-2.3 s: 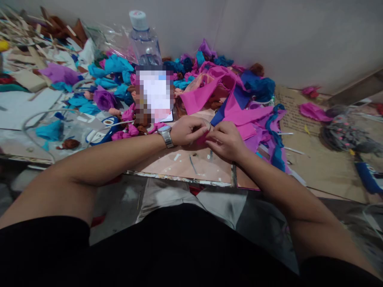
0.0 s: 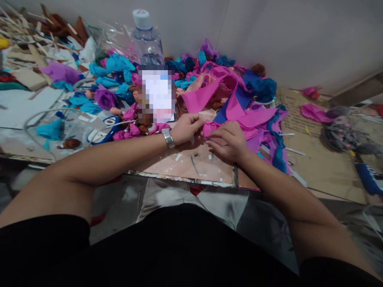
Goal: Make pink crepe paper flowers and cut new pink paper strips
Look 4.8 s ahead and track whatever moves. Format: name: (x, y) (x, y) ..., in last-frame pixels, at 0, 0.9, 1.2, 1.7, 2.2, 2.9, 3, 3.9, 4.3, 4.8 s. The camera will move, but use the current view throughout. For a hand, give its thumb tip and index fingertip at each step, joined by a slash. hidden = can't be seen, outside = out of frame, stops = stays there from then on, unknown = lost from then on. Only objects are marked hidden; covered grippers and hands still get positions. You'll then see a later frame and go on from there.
pink crepe paper strip: (209, 129) (211, 141) stops
left hand: (212, 118)/(202, 129) (215, 128)/(210, 134) (213, 128)/(212, 133) (213, 134)/(217, 128) (214, 135)/(214, 128) (214, 135)/(211, 131) (214, 136)/(211, 131) (212, 135)/(210, 131) (215, 135)/(213, 131) (214, 135)/(213, 128)
right hand: (207, 141)/(210, 138) (212, 134)/(213, 130) (212, 133)/(213, 132) stops

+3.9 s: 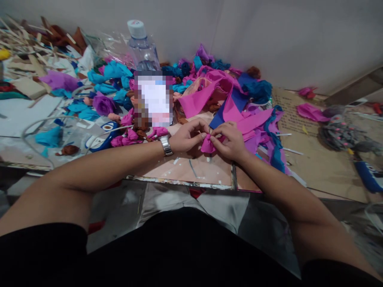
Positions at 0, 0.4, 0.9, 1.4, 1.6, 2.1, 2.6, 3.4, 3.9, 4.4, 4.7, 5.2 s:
pink crepe paper strip: (208, 144) (208, 145) (210, 145) (209, 144) (210, 145) (210, 145) (207, 145) (211, 131) (211, 136) (208, 131) (206, 132) (207, 136)
left hand: (209, 137)/(207, 134) (212, 138)/(210, 134) (211, 138)/(210, 131) (210, 136)/(209, 132) (211, 137)/(209, 135) (210, 136)/(209, 127) (211, 137)/(206, 132) (204, 133)/(207, 126) (210, 138)/(209, 130) (208, 125)/(208, 123) (207, 126)/(207, 121) (208, 131)/(211, 128)
right hand: (210, 138)/(211, 138) (210, 137)/(212, 138) (209, 136)/(212, 137) (210, 135)/(213, 137) (210, 135)/(213, 137) (209, 136)/(207, 132) (209, 137)/(208, 136) (219, 129)/(218, 130) (211, 136)/(212, 135) (210, 137)/(214, 136) (208, 136)/(210, 129) (207, 138)/(209, 133)

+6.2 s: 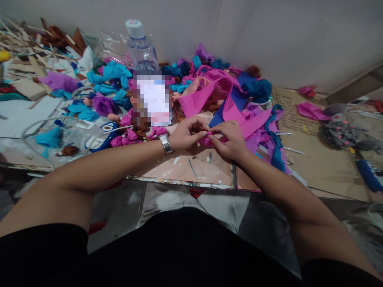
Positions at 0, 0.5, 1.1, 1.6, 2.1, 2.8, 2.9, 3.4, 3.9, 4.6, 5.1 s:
pink crepe paper strip: (206, 141) (208, 139) (206, 138) (205, 132) (205, 130) (207, 131) (207, 130) (207, 130) (208, 143) (205, 142) (209, 138)
left hand: (211, 135)/(206, 131) (209, 136)/(210, 132) (207, 128)/(205, 127) (200, 125)/(199, 123) (195, 123)/(196, 122) (201, 124)/(201, 122) (201, 123)/(201, 122) (201, 122)/(201, 120) (206, 136)/(210, 129) (208, 137)/(210, 130) (211, 141)/(209, 132)
right hand: (209, 136)/(209, 134) (212, 135)/(214, 134) (212, 134)/(213, 134) (218, 135)/(210, 128) (220, 135)/(217, 132) (219, 135)/(218, 136) (222, 133)/(219, 135) (211, 136)/(217, 137) (210, 137)/(212, 137) (208, 139)/(210, 136) (210, 134)/(213, 134)

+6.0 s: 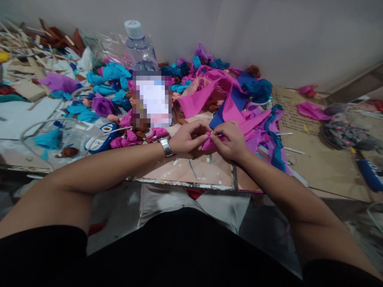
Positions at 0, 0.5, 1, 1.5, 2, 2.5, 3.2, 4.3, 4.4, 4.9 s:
pink crepe paper strip: (208, 143) (208, 142) (209, 143) (209, 145) (208, 144) (207, 145) (209, 144) (213, 130) (214, 129) (211, 135)
right hand: (210, 137)/(212, 138) (209, 137)/(212, 136) (209, 137)/(212, 134) (207, 142)/(212, 137) (205, 142)/(210, 138) (207, 140)/(210, 140) (206, 140)/(209, 134) (217, 135)/(219, 132) (218, 133)/(220, 131) (212, 137)/(215, 134)

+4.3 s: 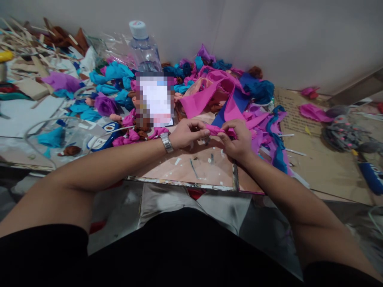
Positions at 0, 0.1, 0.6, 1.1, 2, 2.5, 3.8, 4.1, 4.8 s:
pink crepe paper strip: (215, 130) (216, 130) (213, 135) (213, 136) (209, 140) (214, 129) (214, 134) (214, 133) (212, 139)
left hand: (213, 133)/(207, 135) (212, 132)/(207, 133) (213, 144)/(213, 132) (211, 136)/(210, 134) (211, 137)/(208, 137) (209, 125)/(202, 125) (212, 134)/(210, 130) (210, 131)/(207, 130) (212, 143)/(213, 137)
right hand: (219, 135)/(221, 133) (220, 134)/(222, 132) (214, 138)/(217, 135) (210, 142)/(212, 134) (210, 143)/(208, 132) (215, 136)/(219, 130) (211, 145)/(217, 140) (213, 144)/(218, 139) (210, 142)/(214, 138)

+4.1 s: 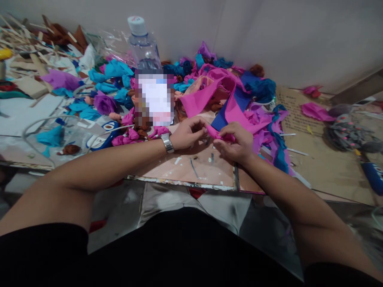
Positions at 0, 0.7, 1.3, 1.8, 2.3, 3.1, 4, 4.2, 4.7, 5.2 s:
pink crepe paper strip: (214, 132) (213, 138) (211, 142) (211, 142) (209, 145) (209, 146) (210, 144) (209, 145) (211, 147) (210, 149)
left hand: (210, 130)/(208, 129) (213, 143)/(213, 136) (212, 145)/(214, 138) (212, 144)/(215, 138) (212, 144)/(212, 139) (212, 145)/(211, 140) (210, 144)/(210, 133) (210, 144)/(210, 134) (212, 144)/(210, 138) (212, 145)/(211, 140)
right hand: (213, 143)/(219, 139) (211, 141)/(215, 137) (209, 145)/(217, 140) (210, 144)/(215, 141) (209, 144)/(214, 143) (209, 144)/(212, 144) (210, 143)/(208, 138) (210, 144)/(207, 138) (212, 142)/(213, 141) (213, 142)/(210, 141)

